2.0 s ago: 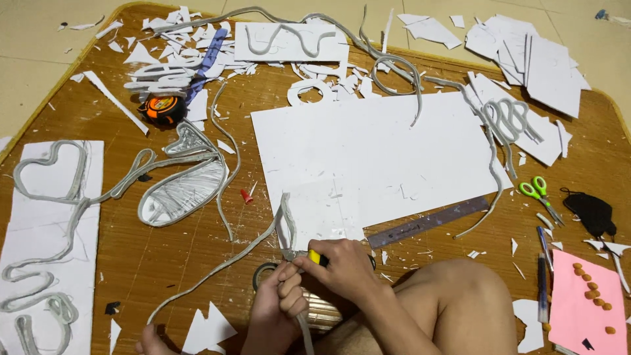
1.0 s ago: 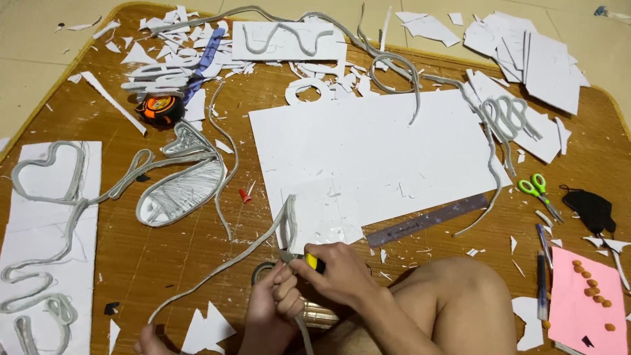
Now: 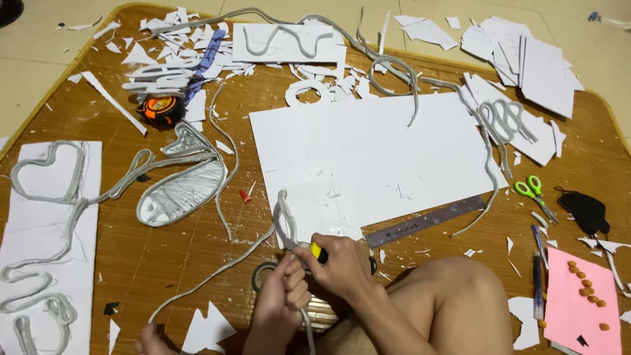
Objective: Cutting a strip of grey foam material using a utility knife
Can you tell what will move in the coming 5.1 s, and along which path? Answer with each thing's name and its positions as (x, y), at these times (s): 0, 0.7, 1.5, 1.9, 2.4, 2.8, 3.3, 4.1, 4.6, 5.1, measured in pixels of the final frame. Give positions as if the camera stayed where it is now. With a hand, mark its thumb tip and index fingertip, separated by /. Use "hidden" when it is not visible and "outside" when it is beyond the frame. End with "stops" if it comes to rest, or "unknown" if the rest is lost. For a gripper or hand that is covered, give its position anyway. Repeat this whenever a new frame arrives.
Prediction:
left hand: (289, 251)/(290, 271) (288, 256)/(290, 273) (282, 260)/(286, 280) (284, 254)/(294, 276) (283, 259)/(293, 283) (288, 260)/(304, 278) (289, 262)/(295, 284) (289, 258)/(303, 269) (289, 252)/(303, 273) (289, 265)/(298, 288)
right hand: (297, 250)/(314, 264) (294, 255)/(313, 255) (294, 258)/(313, 268) (295, 251)/(309, 259) (292, 256)/(313, 268) (295, 257)/(309, 249) (300, 246)/(317, 261) (298, 246)/(320, 261) (298, 245)/(307, 238) (303, 246)/(308, 261)

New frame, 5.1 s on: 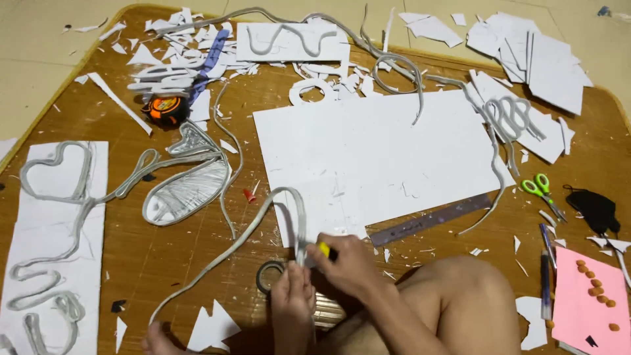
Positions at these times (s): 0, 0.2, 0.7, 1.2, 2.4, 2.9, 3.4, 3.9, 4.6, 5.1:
yellow and black utility knife: (324, 249) (323, 253) (321, 251) (319, 254) (323, 247) (349, 215) (343, 258) (333, 274) (331, 265) (328, 266)
long grey foam strip: (285, 189) (284, 188) (283, 191) (286, 194) (283, 197) (290, 205) (298, 204) (298, 203) (291, 205) (298, 206)
left hand: (293, 264)/(303, 287) (291, 262)/(307, 277) (290, 260)/(304, 280) (287, 260)/(299, 283) (296, 267)/(300, 286) (314, 296)/(321, 282) (297, 276)/(301, 302) (301, 280)/(301, 304) (300, 270)/(302, 294) (293, 271)/(299, 297)
right hand: (307, 246)/(313, 261) (305, 249)/(323, 267) (303, 250)/(323, 264) (300, 254)/(322, 267) (306, 250)/(326, 259) (334, 226)/(333, 222) (328, 262)/(334, 269) (315, 277)/(341, 284) (310, 265)/(332, 274) (307, 268)/(324, 280)

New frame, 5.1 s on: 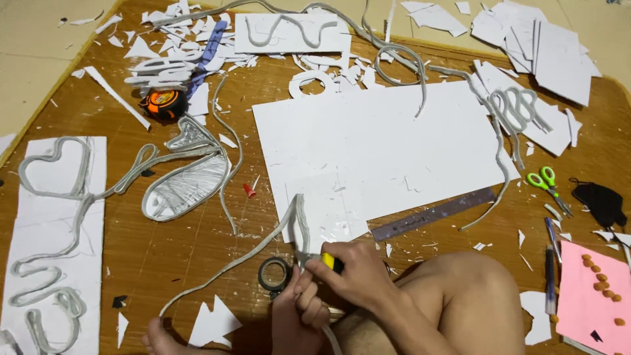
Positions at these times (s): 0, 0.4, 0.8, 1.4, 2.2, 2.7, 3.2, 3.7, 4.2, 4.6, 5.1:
yellow and black utility knife: (328, 260) (327, 260) (328, 261) (329, 252) (329, 252) (335, 247) (342, 240) (335, 242) (331, 243) (330, 243) (335, 221)
left hand: (294, 265)/(299, 291) (298, 266)/(299, 289) (295, 266)/(297, 293) (296, 268)/(297, 294) (298, 264)/(296, 289) (296, 269)/(297, 295) (300, 267)/(303, 293) (304, 264)/(311, 291) (303, 265)/(312, 291) (312, 265)/(318, 267) (319, 240)/(321, 241)
right hand: (306, 262)/(324, 274) (306, 263)/(332, 270) (306, 263)/(335, 278) (306, 257)/(333, 268) (306, 254)/(338, 266) (315, 244)/(338, 262) (326, 233)/(333, 258) (316, 240)/(337, 257) (311, 243)/(333, 254) (310, 235)/(312, 255) (333, 217)/(337, 246)

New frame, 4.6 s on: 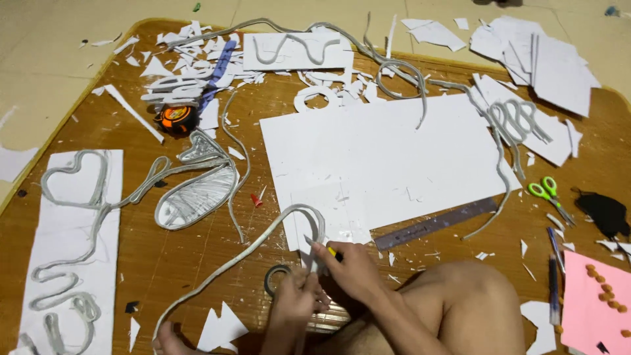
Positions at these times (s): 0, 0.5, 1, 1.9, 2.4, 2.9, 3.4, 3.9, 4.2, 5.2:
yellow and black utility knife: (332, 252) (337, 231) (331, 254) (329, 256) (353, 237) (329, 255) stops
long grey foam strip: (301, 207) (294, 210) (289, 211) stops
left hand: (315, 274)/(321, 276) (322, 250)/(324, 251) (302, 246)/(307, 260) (305, 250)/(307, 255) (306, 247)/(306, 266) (301, 246)/(309, 262) (303, 248)/(304, 262) (303, 244)/(303, 263) (304, 245)/(309, 259) (302, 246)/(309, 254)
right hand: (313, 245)/(315, 264) (335, 227)/(339, 256) (316, 249)/(326, 269) (312, 251)/(318, 270) (333, 232)/(333, 241) (315, 252)/(318, 272) (312, 254)/(325, 273) (310, 253)/(326, 268) stops

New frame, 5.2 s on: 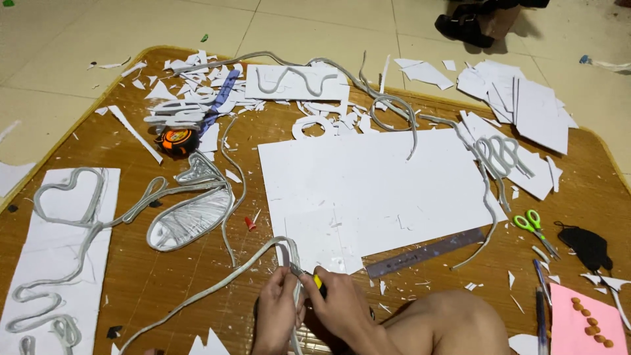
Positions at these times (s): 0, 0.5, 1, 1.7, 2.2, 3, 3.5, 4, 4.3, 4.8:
long grey foam strip: (283, 240) (287, 241) (293, 245) (300, 249) (294, 249) (295, 248) (305, 253) (305, 254) (308, 256) (309, 257)
left hand: (294, 274)/(301, 282) (291, 270)/(299, 275) (300, 281)/(304, 290) (300, 280)/(309, 292) (284, 276)/(298, 274) (291, 274)/(299, 276) (295, 276)/(301, 293) (297, 281)/(299, 293) (299, 287)/(295, 306) (300, 290)/(313, 302)
right hand: (301, 277)/(317, 295) (301, 278)/(313, 281) (300, 282)/(314, 291) (307, 284)/(320, 291) (306, 288)/(320, 296) (306, 291)/(314, 287) (305, 288)/(318, 291) (305, 288)/(318, 298) (303, 291)/(313, 287) (309, 289)/(317, 279)

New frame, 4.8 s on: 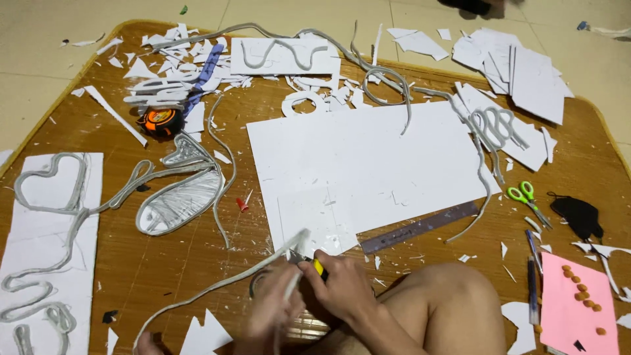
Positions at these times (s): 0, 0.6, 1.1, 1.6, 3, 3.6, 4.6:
yellow and black utility knife: (318, 267) (320, 265) (321, 264) (321, 262) (348, 231) (325, 251) (309, 271)
long grey foam strip: (303, 235) (303, 233) (300, 230) (302, 234) (202, 212) (245, 211) (265, 222)
left hand: (294, 267)/(308, 278) (300, 263)/(307, 271) (293, 262)/(304, 264) (293, 259)/(306, 262) (202, 263)/(213, 288) (256, 267)/(273, 278) (289, 277)/(286, 287)
right hand: (302, 265)/(311, 255) (303, 262)/(312, 267) (304, 260)/(313, 258) (308, 259)/(315, 256) (340, 228)/(344, 250) (321, 252)/(326, 272) (294, 270)/(311, 281)

